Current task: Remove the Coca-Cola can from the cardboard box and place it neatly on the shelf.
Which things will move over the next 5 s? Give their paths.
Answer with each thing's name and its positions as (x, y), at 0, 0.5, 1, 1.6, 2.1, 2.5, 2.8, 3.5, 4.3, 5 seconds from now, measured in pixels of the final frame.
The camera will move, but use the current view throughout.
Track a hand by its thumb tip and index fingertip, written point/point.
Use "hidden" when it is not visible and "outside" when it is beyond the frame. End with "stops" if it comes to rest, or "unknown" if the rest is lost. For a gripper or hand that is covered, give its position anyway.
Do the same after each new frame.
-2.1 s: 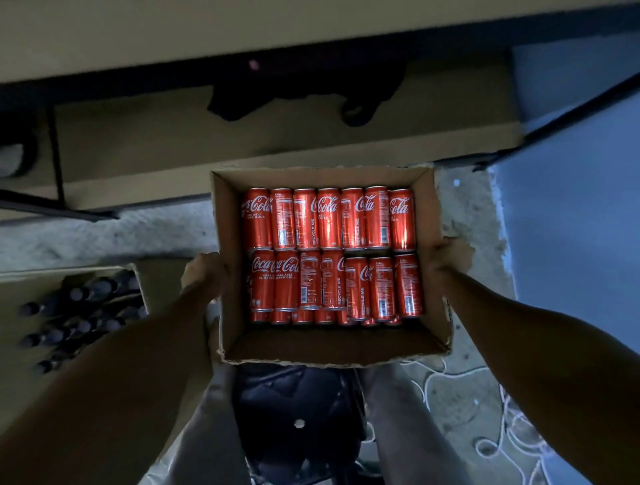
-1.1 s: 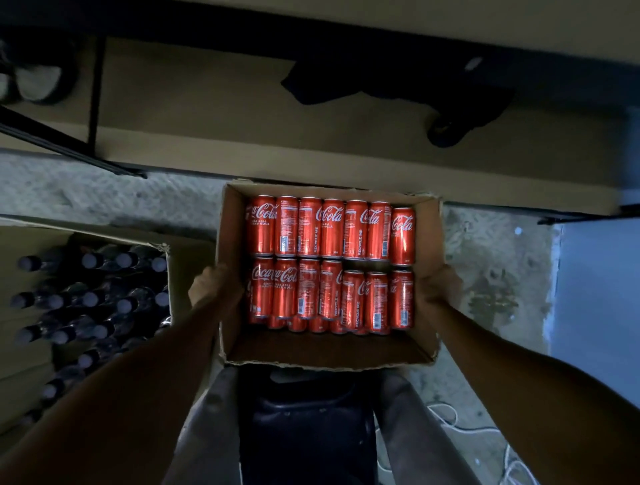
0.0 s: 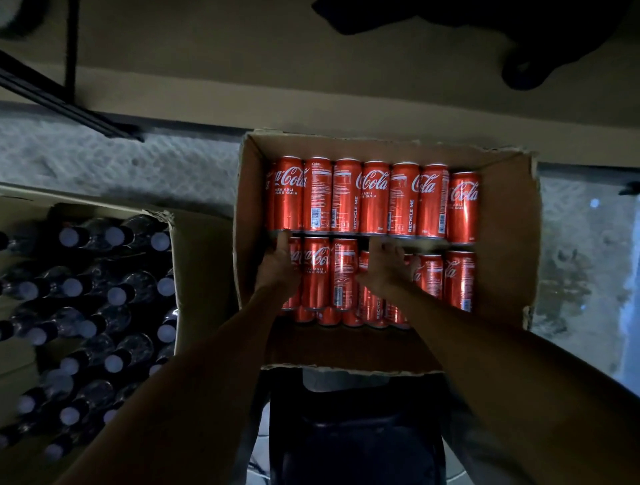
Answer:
red Coca-Cola can: (289, 272) (287, 287) (296, 284) (483, 151) hidden hidden hidden hidden hidden hidden
red Coca-Cola can: (371, 277) (370, 291) (382, 285) (479, 190) hidden hidden hidden hidden hidden hidden
left hand: (309, 260)/(291, 230) (306, 283)/(291, 254) (322, 314)/(299, 270) unknown
right hand: (356, 277)/(372, 241) (356, 300)/(357, 283) (385, 321)/(403, 290) unknown

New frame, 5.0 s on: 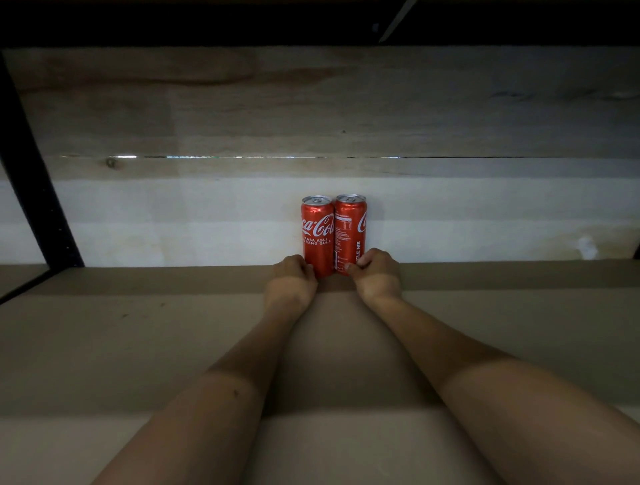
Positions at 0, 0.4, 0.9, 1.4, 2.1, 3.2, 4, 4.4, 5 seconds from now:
left hand: (307, 265)/(303, 269) (310, 314)/(307, 313) outside/(315, 469) outside outside outside outside outside outside
right hand: (345, 264)/(357, 265) (357, 312)/(357, 296) outside/(369, 481) outside outside outside outside outside outside

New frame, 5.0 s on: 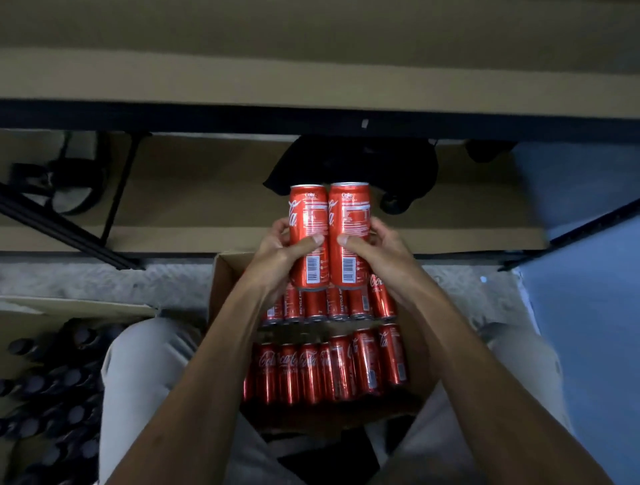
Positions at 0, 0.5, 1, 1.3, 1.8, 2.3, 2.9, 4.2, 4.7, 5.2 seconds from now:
left hand: (324, 241)/(306, 221) (364, 18)/(308, 61) unknown
right hand: (338, 238)/(346, 219) outside unknown

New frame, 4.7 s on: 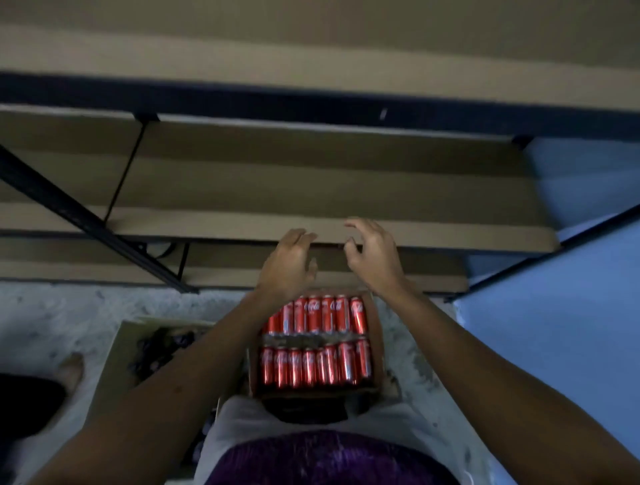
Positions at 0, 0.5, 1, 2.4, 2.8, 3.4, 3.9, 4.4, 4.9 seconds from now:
red Coca-Cola can: (331, 365) (331, 365) (331, 365) (320, 358) (317, 355) (318, 314) (335, 282) (357, 205) outside
red Coca-Cola can: (347, 362) (347, 362) (343, 358) (341, 361) (338, 354) (335, 315) (361, 280) (405, 202) outside
left hand: (311, 260)/(312, 233) (313, 326)/(318, 320) (318, 351)/(320, 349) (329, 362)/(323, 349) (326, 357)/(319, 337) (325, 315)/(320, 295) (346, 280)/(341, 259) (378, 202)/(371, 176) outside
right hand: (352, 242)/(346, 225) (342, 318)/(340, 313) (340, 344)/(339, 340) (335, 365)/(341, 351) (330, 351)/(340, 336) (329, 316)/(340, 298) (352, 280)/(358, 259) (388, 203)/(399, 170) outside

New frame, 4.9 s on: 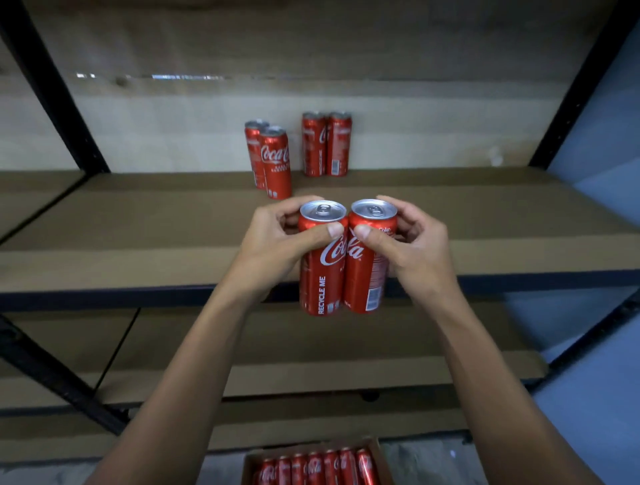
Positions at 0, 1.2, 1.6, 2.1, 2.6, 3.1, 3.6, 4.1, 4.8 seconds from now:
red Coca-Cola can: (323, 257) (308, 192) (300, 170) (301, 170) (302, 163) (303, 158) stops
red Coca-Cola can: (369, 256) (342, 193) (329, 168) (328, 164) (329, 161) (328, 156) stops
left hand: (339, 228)/(339, 210) (323, 217)/(294, 210) (305, 201)/(293, 197) (302, 185)/(270, 176) (303, 178)/(262, 172) (297, 185)/(265, 176) (298, 185)/(263, 172) (293, 193)/(268, 183) (287, 228)/(287, 224)
right hand: (360, 231)/(374, 198) (335, 227)/(345, 200) (316, 199)/(331, 177) (315, 190)/(332, 175) (319, 191)/(333, 174) (318, 184)/(337, 169) (318, 179)/(337, 184) (327, 186)/(336, 174) (319, 231)/(317, 228)

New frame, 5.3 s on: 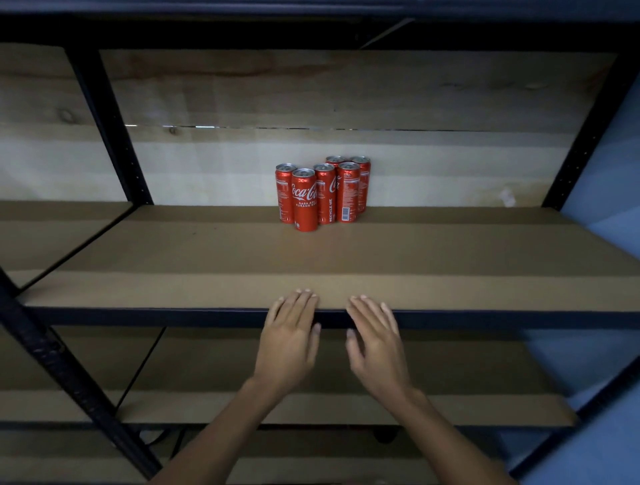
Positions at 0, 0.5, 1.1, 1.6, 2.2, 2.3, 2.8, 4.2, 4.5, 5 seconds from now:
left hand: (313, 323)/(313, 300) (305, 427)/(312, 407) outside outside outside outside outside outside outside outside/(331, 483)
right hand: (353, 328)/(348, 307) (359, 421)/(354, 397) outside outside outside outside outside outside outside outside

